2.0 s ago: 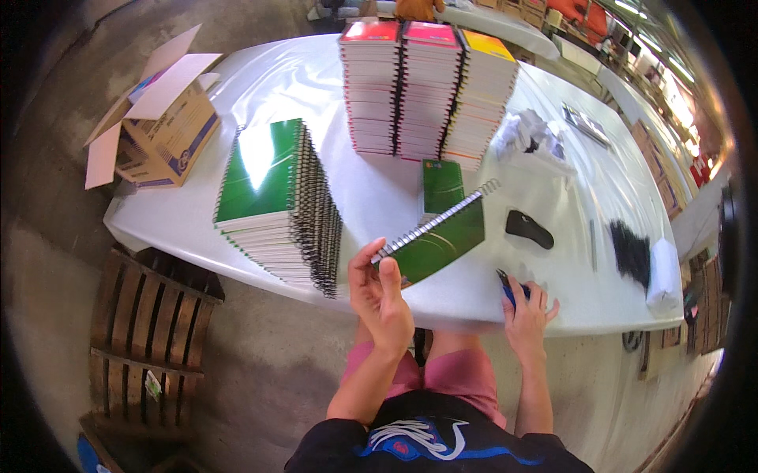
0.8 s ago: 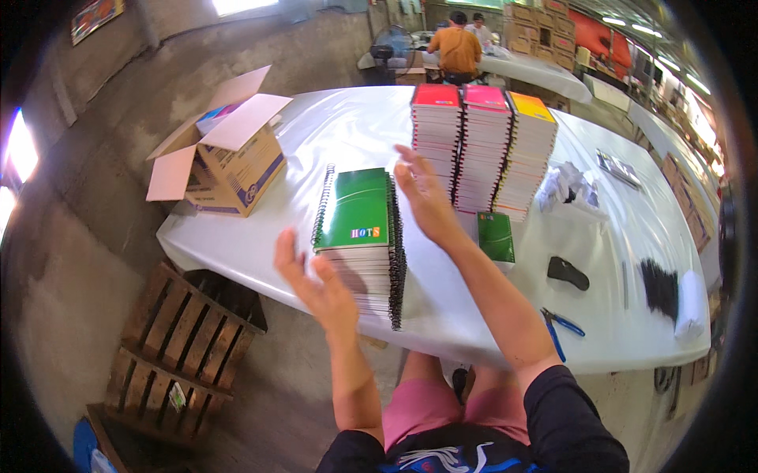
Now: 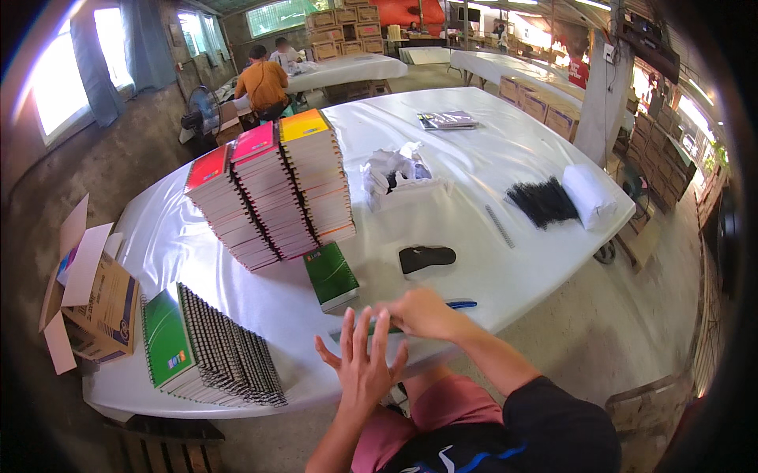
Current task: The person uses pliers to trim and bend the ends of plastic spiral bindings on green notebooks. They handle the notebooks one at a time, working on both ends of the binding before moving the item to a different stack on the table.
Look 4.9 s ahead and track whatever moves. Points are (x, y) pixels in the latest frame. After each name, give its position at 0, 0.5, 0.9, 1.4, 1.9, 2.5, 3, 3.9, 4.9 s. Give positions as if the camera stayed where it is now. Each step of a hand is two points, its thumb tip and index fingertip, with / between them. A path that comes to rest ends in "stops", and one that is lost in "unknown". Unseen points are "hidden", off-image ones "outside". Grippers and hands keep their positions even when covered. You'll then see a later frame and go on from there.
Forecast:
green spiral notebook: (365, 330) (368, 339) (361, 351) (364, 345) (364, 347) (361, 348) (373, 344) (380, 344) (337, 327)
blue-handled pliers: (456, 305) (456, 305) (456, 305) (456, 305) (456, 305) (456, 305) (456, 305) (456, 305) (359, 359)
flat black rubber pad: (426, 258) (426, 258) (426, 258) (426, 258) (420, 257) (411, 333) (395, 310) (369, 292) (421, 262)
black spiral coil: (499, 226) (479, 215) (405, 319) (410, 326) (418, 330) (418, 340) (394, 337) (369, 335) (342, 324)
left hand: (400, 344)/(380, 319) (408, 327)/(381, 329) (395, 337)/(374, 338) (400, 336)/(370, 328) (396, 343)/(370, 335) (403, 347)/(369, 343) (395, 344)/(357, 338) (363, 336)/(340, 335) (347, 353)/(331, 347)
right hand: (388, 328)/(376, 308) (483, 222)/(481, 204) (411, 323)/(392, 314) (409, 331)/(396, 327) (425, 261)/(417, 251) (413, 320)/(401, 318) (396, 317)/(380, 315) (389, 291)/(372, 284) (378, 377)/(359, 356)

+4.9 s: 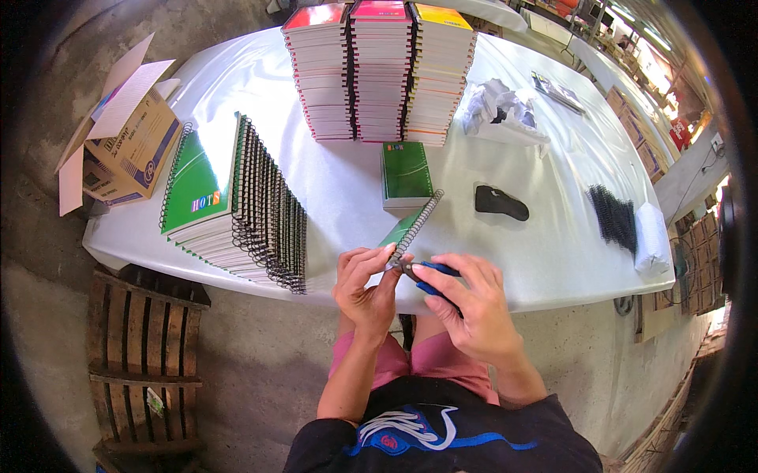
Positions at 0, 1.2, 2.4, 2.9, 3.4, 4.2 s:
green spiral notebook: (403, 229) (283, 167) (202, 167) stops
green spiral notebook: (407, 170) (407, 170) (407, 170) (432, 155) (408, 251) (391, 263)
blue-handled pliers: (426, 274) hidden (512, 257) stops
black spiral coil: (416, 228) (211, 174) (177, 174) (177, 174) hidden hidden
left hand: (401, 262)/(390, 248) (242, 318)/(150, 301) (164, 240)/(153, 211) outside/(173, 384) (451, 260)/(420, 245) (427, 262)/(401, 254)
right hand: (429, 302)/(422, 271) (366, 110)/(372, 35) (285, 102)/(297, 70) (439, 182)/(451, 171) (554, 219)/(563, 194) (541, 193)/(542, 185)

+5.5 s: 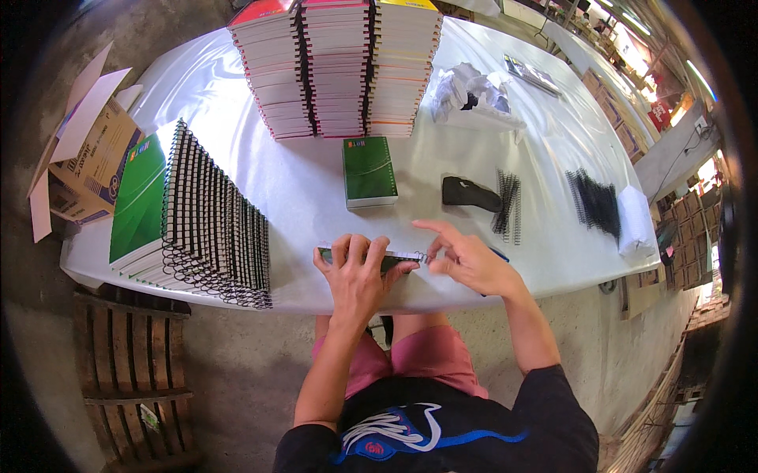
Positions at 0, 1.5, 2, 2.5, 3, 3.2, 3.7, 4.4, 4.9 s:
green spiral notebook: (370, 259) (380, 258) (379, 247) (378, 254) (380, 261) (388, 260) (388, 264) (394, 263) (394, 268)
flat black rubber pad: (470, 194) (451, 267) (420, 260) (442, 266) (453, 259) (461, 252) (475, 282) (529, 212) (489, 227)
black spiral coil: (436, 259) (424, 262) (448, 233) (459, 248) (422, 253) (426, 256) (437, 262) (467, 257) (463, 275)
left hand: (413, 266)/(383, 245) (415, 267)/(378, 249) (401, 253)/(392, 242) (406, 258)/(392, 251) (410, 260)/(405, 254) (414, 261)/(410, 260) (416, 263)/(413, 262) (443, 264)/(431, 258) (430, 286)/(401, 268)
right hand: (434, 264)/(418, 232) (448, 247)/(438, 240) (419, 272)/(426, 252) (446, 283)/(453, 253) (460, 271)/(451, 242) (469, 263)/(461, 236) (480, 291)/(483, 260) (514, 232)/(536, 195) (492, 235)/(496, 215)

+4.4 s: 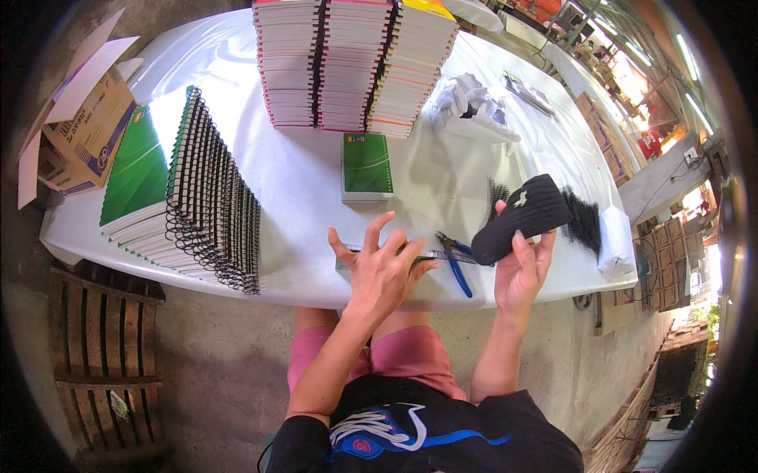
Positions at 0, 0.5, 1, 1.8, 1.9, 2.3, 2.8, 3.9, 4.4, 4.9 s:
flat black rubber pad: (521, 218) (480, 229) (475, 277) (439, 271) (469, 274) (457, 241) (423, 204) (423, 204) (423, 204) (429, 202)
black spiral coil: (456, 258) (451, 274) (455, 295) (453, 291) (451, 288) (456, 282) (422, 251) (439, 244) (437, 242) (448, 283)
left hand: (433, 262)/(421, 256) (418, 284)/(391, 264) (420, 288)/(388, 271) (414, 285)/(387, 267) (416, 286)/(388, 267) (417, 281)/(386, 262) (402, 263)/(388, 249) (400, 256)/(382, 244) (396, 257)/(382, 245) (405, 278)/(377, 255)
right hand: (506, 235)/(528, 202) (483, 238)/(488, 218) (460, 280)/(454, 273) (441, 272)/(434, 264) (447, 272)/(439, 267) (449, 244)/(444, 231) (410, 262)/(417, 245) (402, 260)/(416, 251) (413, 252)/(418, 251) (447, 223)/(439, 204)

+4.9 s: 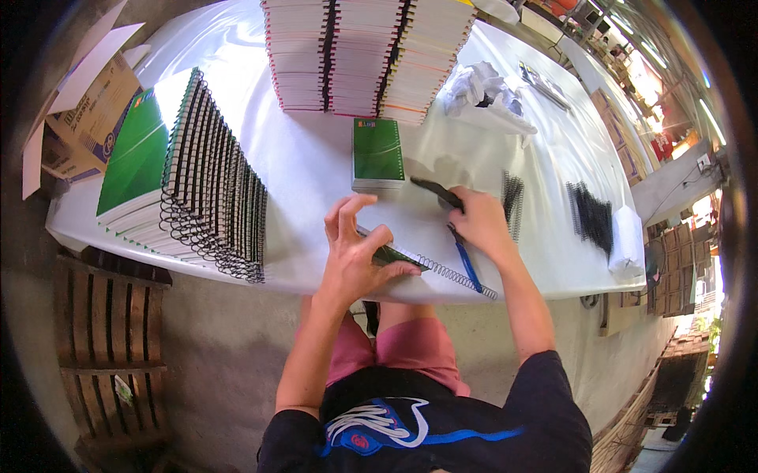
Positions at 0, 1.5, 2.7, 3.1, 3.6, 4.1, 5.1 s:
blue-handled pliers: (465, 257) (553, 250) (442, 268) (510, 207) (476, 207) stops
flat black rubber pad: (441, 193) (419, 221) (419, 221) (419, 221) (419, 221) (384, 226) (459, 278)
black spiral coil: (457, 277) (458, 260) (464, 230) (459, 252) (454, 282) (445, 290) (445, 286)
left hand: (413, 270)/(385, 246) (425, 259)/(418, 244) (413, 247)/(412, 235) (417, 257)/(421, 245) (419, 282)/(399, 257) (409, 282)/(377, 253) (416, 281)/(380, 252)
right hand: (458, 214)/(451, 195) (548, 257)/(561, 236) (440, 276)/(449, 251) (498, 213)/(509, 204) (441, 243)/(426, 212) (425, 247)/(384, 241) (443, 261)/(439, 256)

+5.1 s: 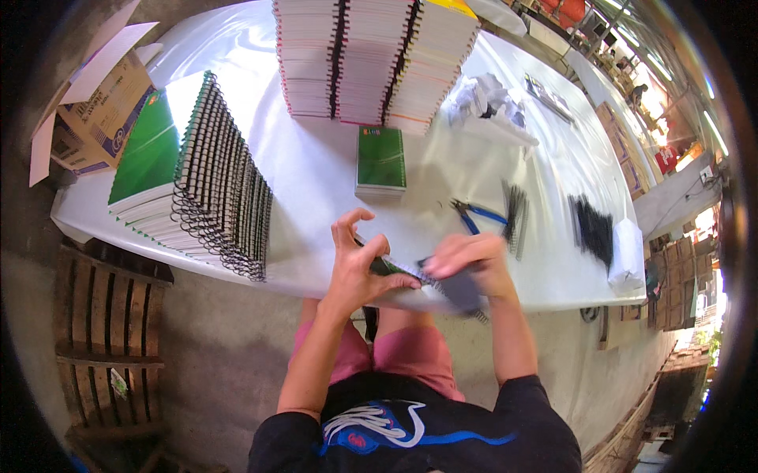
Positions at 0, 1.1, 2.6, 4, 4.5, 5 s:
green spiral notebook: (391, 266) (383, 254) (362, 224) (379, 222) (249, 276) (165, 128)
blue-handled pliers: (474, 215) (474, 215) (444, 252) (459, 263) (470, 343) (470, 343)
flat black rubber pad: (457, 284) (406, 261) (394, 199) (394, 199) hidden hidden
black spiral coil: (444, 292) (440, 280) (366, 220) (378, 213) (200, 252) (130, 141)
left hand: (415, 286)/(381, 256) (410, 273)/(372, 229) (352, 246)/(336, 227) (334, 246)/(290, 241) (181, 347)/(125, 329) (77, 187)/(92, 157)
right hand: (442, 267)/(438, 261) (423, 238)/(410, 230) (431, 274)/(434, 237) (448, 278)/(458, 248) (393, 226)/(392, 57) (172, 55)/(179, 50)

